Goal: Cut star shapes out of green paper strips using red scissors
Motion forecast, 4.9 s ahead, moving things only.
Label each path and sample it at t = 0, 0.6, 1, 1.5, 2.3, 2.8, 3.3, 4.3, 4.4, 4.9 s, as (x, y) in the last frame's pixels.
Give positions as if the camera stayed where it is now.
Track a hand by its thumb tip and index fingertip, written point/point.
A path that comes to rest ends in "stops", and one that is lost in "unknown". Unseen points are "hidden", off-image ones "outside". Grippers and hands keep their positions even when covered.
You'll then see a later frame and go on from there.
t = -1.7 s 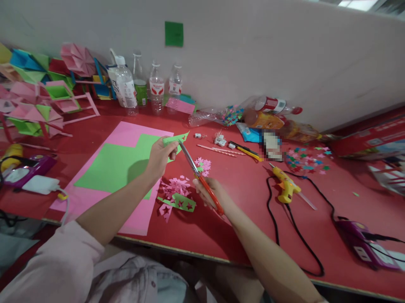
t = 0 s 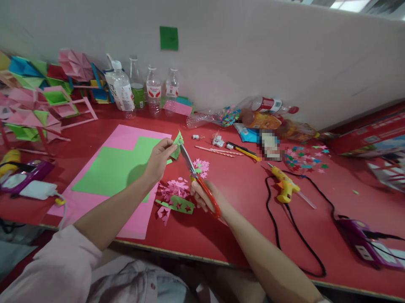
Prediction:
left hand: (178, 145)/(174, 150) (180, 145)/(175, 151) (178, 144)/(174, 150) (176, 143)/(171, 148) (171, 142)/(168, 143) (174, 144)/(173, 145) stops

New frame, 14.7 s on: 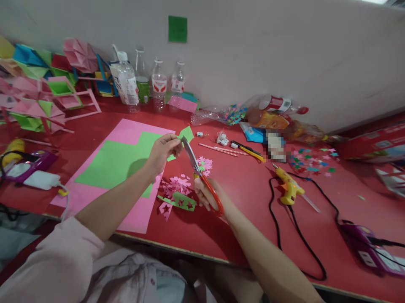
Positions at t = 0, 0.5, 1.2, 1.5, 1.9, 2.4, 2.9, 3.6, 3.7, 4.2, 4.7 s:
green paper strip: (184, 138) (182, 142) (182, 143) (182, 143) (182, 143) (181, 143) (181, 143) (183, 142) (183, 142) (183, 144) (182, 146)

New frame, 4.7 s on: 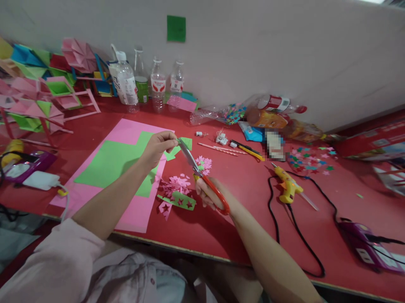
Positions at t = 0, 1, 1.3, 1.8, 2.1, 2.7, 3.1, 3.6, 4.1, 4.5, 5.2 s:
red-handled scissors: (199, 173) (198, 172) (198, 172) (198, 173) (197, 172) (198, 172) (218, 161) (237, 159) (238, 158) (226, 159) (242, 162)
green paper strip: (182, 146) (185, 141) (185, 140) (186, 139) (185, 140) (185, 140) (198, 161) (215, 162) (216, 163) (207, 164) (212, 162)
left hand: (178, 143)/(174, 146) (180, 141)/(177, 146) (179, 142)/(178, 146) (181, 142)/(179, 147) (180, 142)/(179, 146) (180, 142)/(178, 146) (192, 160)/(189, 162) (193, 163)/(189, 166) (201, 168)/(198, 164) (206, 167)/(200, 165) (198, 152)/(196, 160)
right hand: (195, 176)/(199, 192) (195, 175)/(196, 191) (193, 176)/(195, 192) (194, 175)/(197, 192) (192, 174)/(197, 192) (193, 176)/(198, 191) (206, 164)/(205, 176) (221, 163)/(229, 178) (221, 163)/(228, 179) (209, 166)/(215, 177) (220, 162)/(221, 169)

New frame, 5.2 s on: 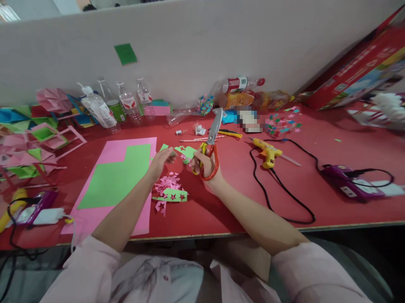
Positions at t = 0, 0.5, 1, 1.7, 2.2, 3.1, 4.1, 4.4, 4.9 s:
red-handled scissors: (210, 145) (199, 148) (189, 157) (190, 168) stops
green paper strip: (187, 153) (179, 154) (157, 145) (150, 143) stops
left hand: (174, 149)/(177, 156) (186, 159)/(183, 164) (165, 148)/(164, 153) (156, 147)/(157, 154) (158, 147)/(160, 156) (159, 149)/(158, 153) stops
right hand: (193, 151)/(197, 157) (185, 159)/(190, 165) (179, 165)/(193, 166) (181, 175)/(193, 178) (180, 178)/(192, 180) (179, 173)/(191, 180) stops

